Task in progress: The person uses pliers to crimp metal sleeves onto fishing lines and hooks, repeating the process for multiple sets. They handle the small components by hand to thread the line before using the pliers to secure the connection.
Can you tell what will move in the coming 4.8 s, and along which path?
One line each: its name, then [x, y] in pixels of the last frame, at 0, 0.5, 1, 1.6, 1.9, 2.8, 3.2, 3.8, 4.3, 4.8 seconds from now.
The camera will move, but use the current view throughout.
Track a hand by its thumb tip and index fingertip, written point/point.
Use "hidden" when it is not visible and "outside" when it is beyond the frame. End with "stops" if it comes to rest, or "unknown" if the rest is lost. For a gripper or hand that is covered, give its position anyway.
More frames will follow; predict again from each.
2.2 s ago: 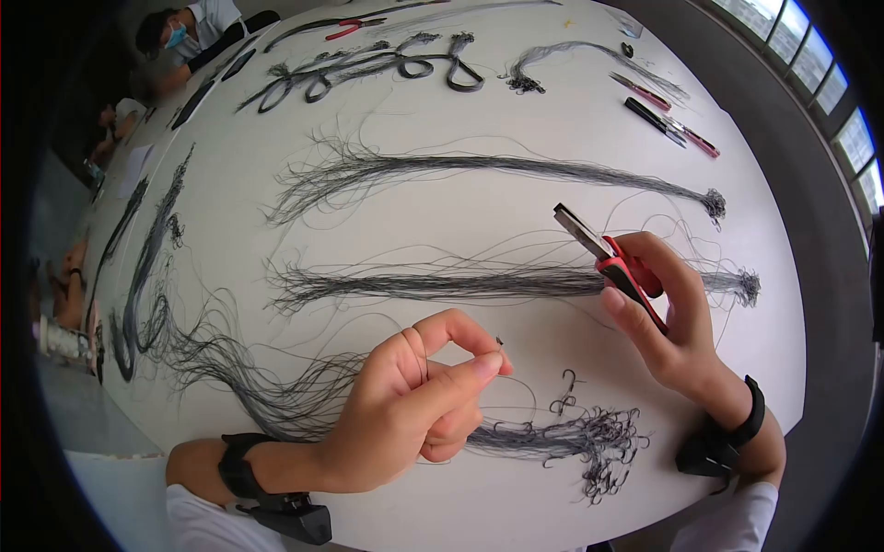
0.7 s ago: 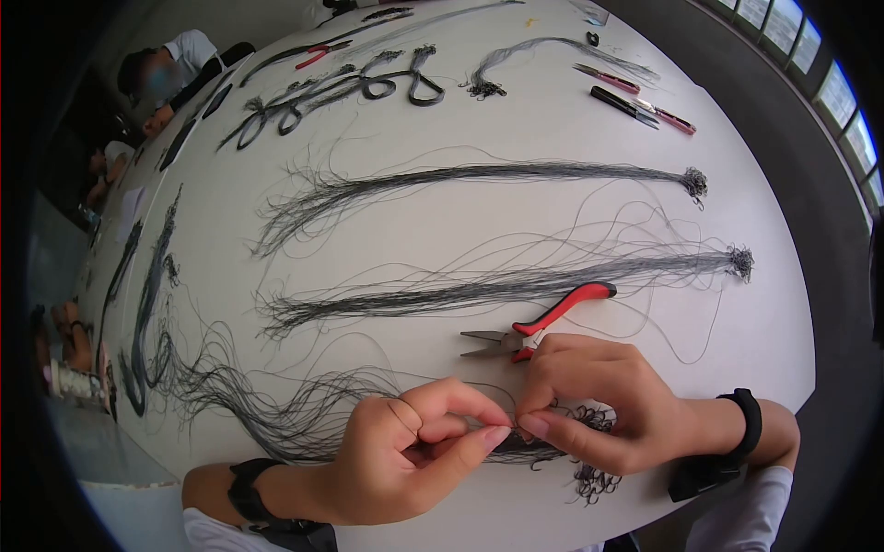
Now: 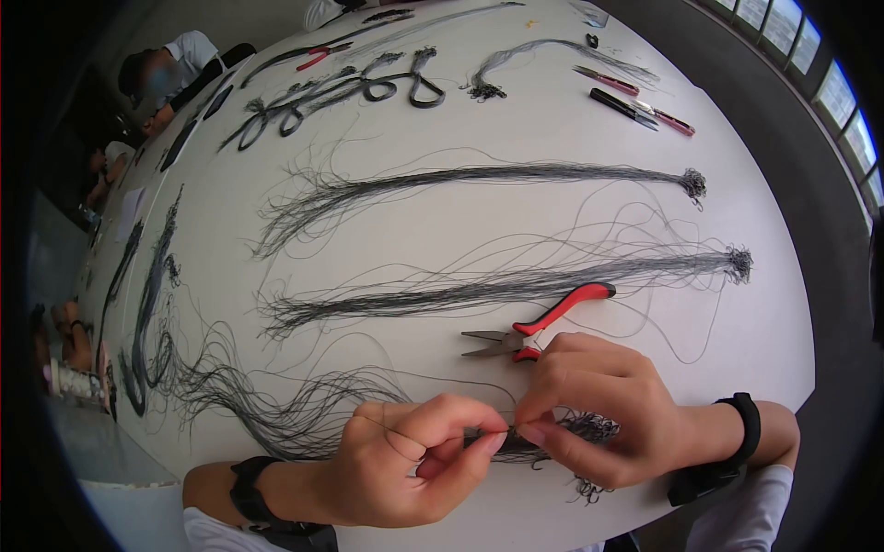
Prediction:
fishing line with hook: [511, 428] [508, 429] [514, 436] [514, 438] [514, 438] [518, 446] [512, 443] [510, 449] stops
left hand: [488, 439]/[491, 427] [483, 434]/[488, 425] [481, 444]/[495, 436] [483, 449]/[497, 440] [482, 445]/[499, 434] [494, 458]/[501, 446] [476, 452]/[496, 442] [470, 457]/[496, 444] [487, 460]/[506, 446] [493, 460]/[505, 444]
right hand: [547, 429]/[540, 424] [529, 431]/[528, 417] [529, 430]/[532, 459] [533, 439]/[533, 439] [536, 439]/[533, 436] [543, 442]/[535, 438] [538, 442]/[532, 440] [527, 459]/[523, 453] [536, 452]/[530, 457] [531, 452]/[528, 460]

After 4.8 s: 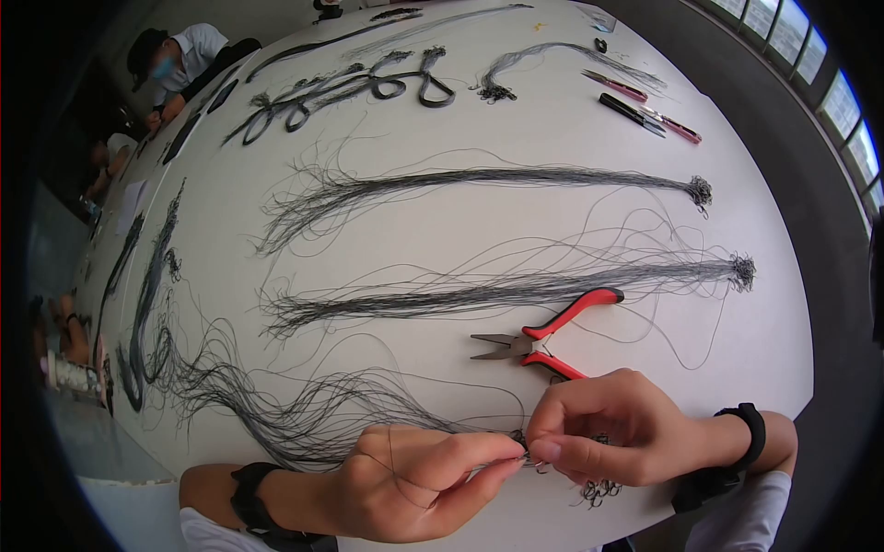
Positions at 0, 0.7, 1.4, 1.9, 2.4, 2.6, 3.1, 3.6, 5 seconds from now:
left hand: [502, 464]/[516, 449] [481, 461]/[505, 455] [498, 461]/[519, 446] [497, 454]/[512, 450] [492, 455]/[505, 450] [492, 450]/[500, 444] [498, 473]/[509, 459] [490, 465]/[496, 452] [498, 471]/[517, 457]
right hand: [542, 456]/[538, 464] [543, 452]/[534, 440] [553, 448]/[540, 464] [551, 445]/[547, 466] [541, 458]/[535, 474] [544, 454]/[536, 456] [549, 460]/[536, 449] [546, 450]/[544, 446] [551, 455]/[537, 476]

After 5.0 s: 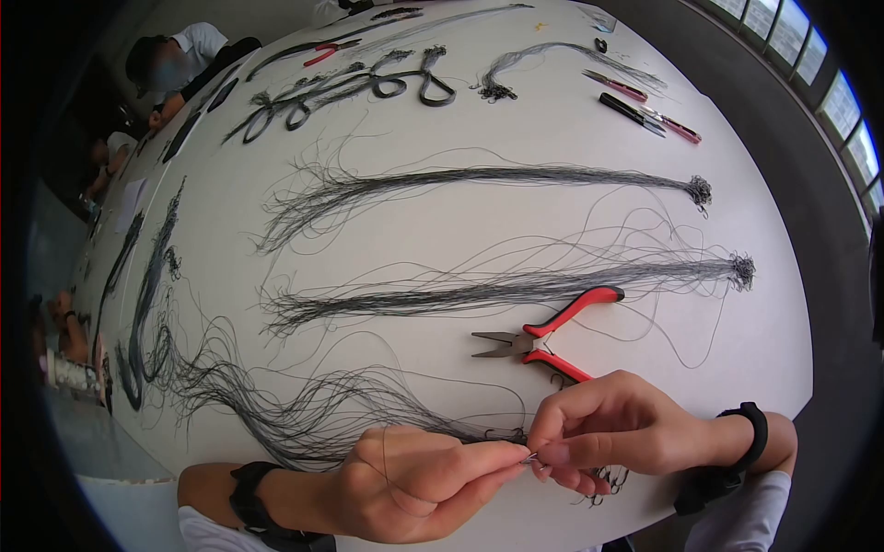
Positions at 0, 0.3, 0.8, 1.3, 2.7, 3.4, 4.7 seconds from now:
left hand: [499, 468]/[518, 454] [496, 470]/[518, 454] [481, 473]/[514, 462] [481, 466]/[510, 458] [495, 473]/[514, 462] [494, 466]/[511, 455] [498, 459]/[514, 451]
right hand: [553, 453]/[539, 473] [551, 447]/[544, 476] [550, 459]/[549, 489] [541, 467]/[533, 469] [551, 460]/[543, 481] [535, 475]/[529, 461] [549, 447]/[549, 486]

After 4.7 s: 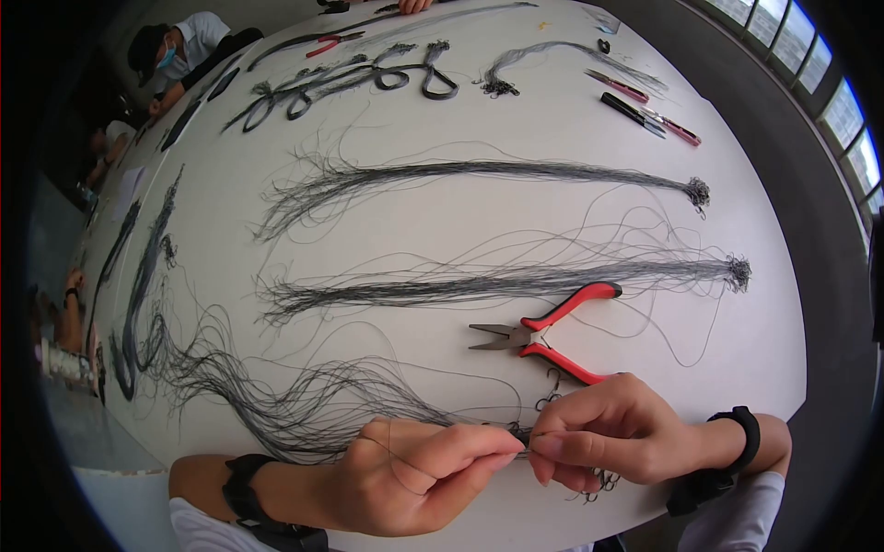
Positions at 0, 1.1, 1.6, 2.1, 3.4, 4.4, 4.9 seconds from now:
red-handled pliers: [535, 335] [535, 335] [535, 335] [535, 335] [563, 349] [563, 356] [559, 362]
fishing line with hook: [528, 448] [525, 449] [527, 446] [526, 443] [468, 348] [474, 345] [490, 352]
left hand: [495, 451]/[512, 444] [490, 456]/[507, 450] [496, 450]/[506, 446] [493, 448]/[510, 441] [443, 353]/[464, 350] [455, 367]/[476, 359] [453, 376]/[473, 368]
right hand: [548, 439]/[547, 480] [547, 441]/[539, 479] [547, 431]/[550, 478] [545, 433]/[541, 475] [552, 379]/[584, 354] [558, 382]/[578, 366] [556, 387]/[572, 372]

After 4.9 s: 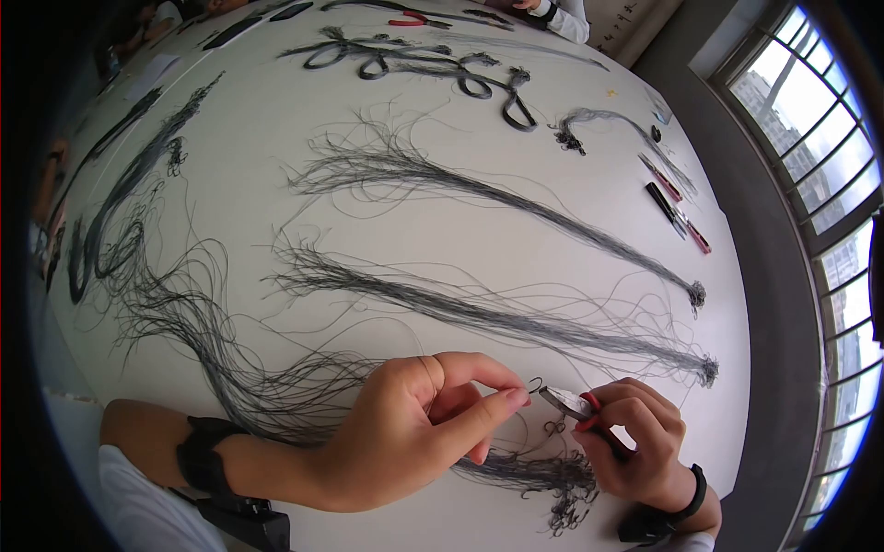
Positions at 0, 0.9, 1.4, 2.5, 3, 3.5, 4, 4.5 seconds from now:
red-handled pliers: [588, 411] [574, 421] [582, 430] [582, 420] [590, 424] [598, 415] [586, 441] [578, 446]
fishing line with hook: [532, 391] [526, 399] [535, 406] [537, 416] [530, 446] [527, 450] stops
left hand: [507, 407]/[517, 402] [514, 414]/[510, 419] [521, 423]/[520, 421] [529, 435]/[508, 496] [548, 469]/[531, 513] [533, 466]/[516, 494] [524, 481]/[507, 479] [519, 476]/[498, 473]
right hand: [572, 432]/[596, 421] [563, 442]/[595, 429] [567, 442]/[584, 421] [563, 442]/[573, 409] [567, 443]/[579, 410] [573, 434]/[581, 395] [564, 456]/[573, 412] [559, 456]/[574, 422]

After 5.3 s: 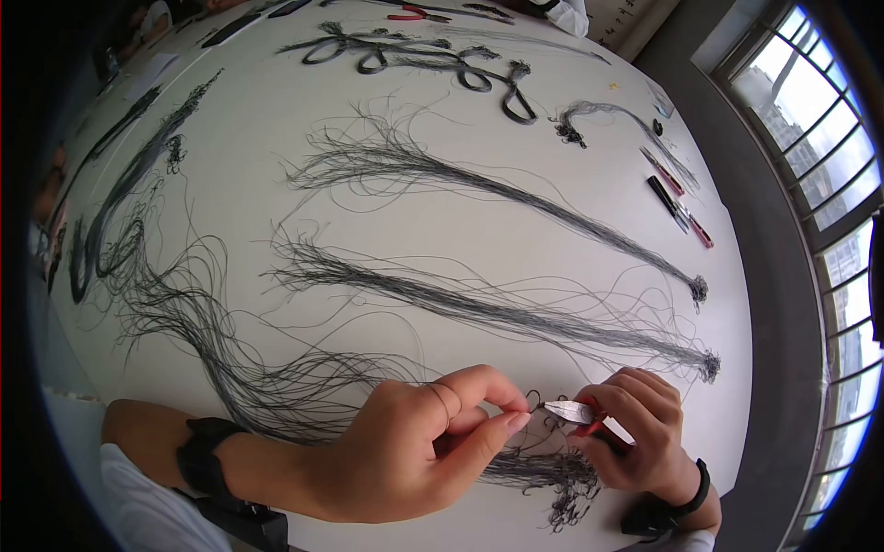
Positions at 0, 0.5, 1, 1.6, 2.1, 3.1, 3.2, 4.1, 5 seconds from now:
red-handled pliers: [591, 418] [589, 412] [583, 427] [583, 419] [582, 416] [587, 394] [588, 393] [580, 384] [653, 392]
fishing line with hook: [533, 408] [526, 396] [535, 416] [534, 410] [530, 404] [532, 387] [532, 386] [543, 386] [557, 426]
left hand: [507, 427]/[513, 415] [508, 413]/[511, 408] [519, 430]/[526, 425] [515, 423]/[526, 433] [517, 410]/[531, 439] [508, 389]/[497, 433] [504, 388]/[495, 432] [524, 394]/[523, 437] [538, 454]/[553, 442]
right hand: [571, 436]/[586, 401] [570, 424]/[589, 388] [564, 437]/[584, 406] [555, 440]/[577, 410] [556, 435]/[578, 404] [566, 430]/[583, 400] [567, 424]/[584, 401] [571, 409]/[593, 366] [575, 417]/[552, 412]

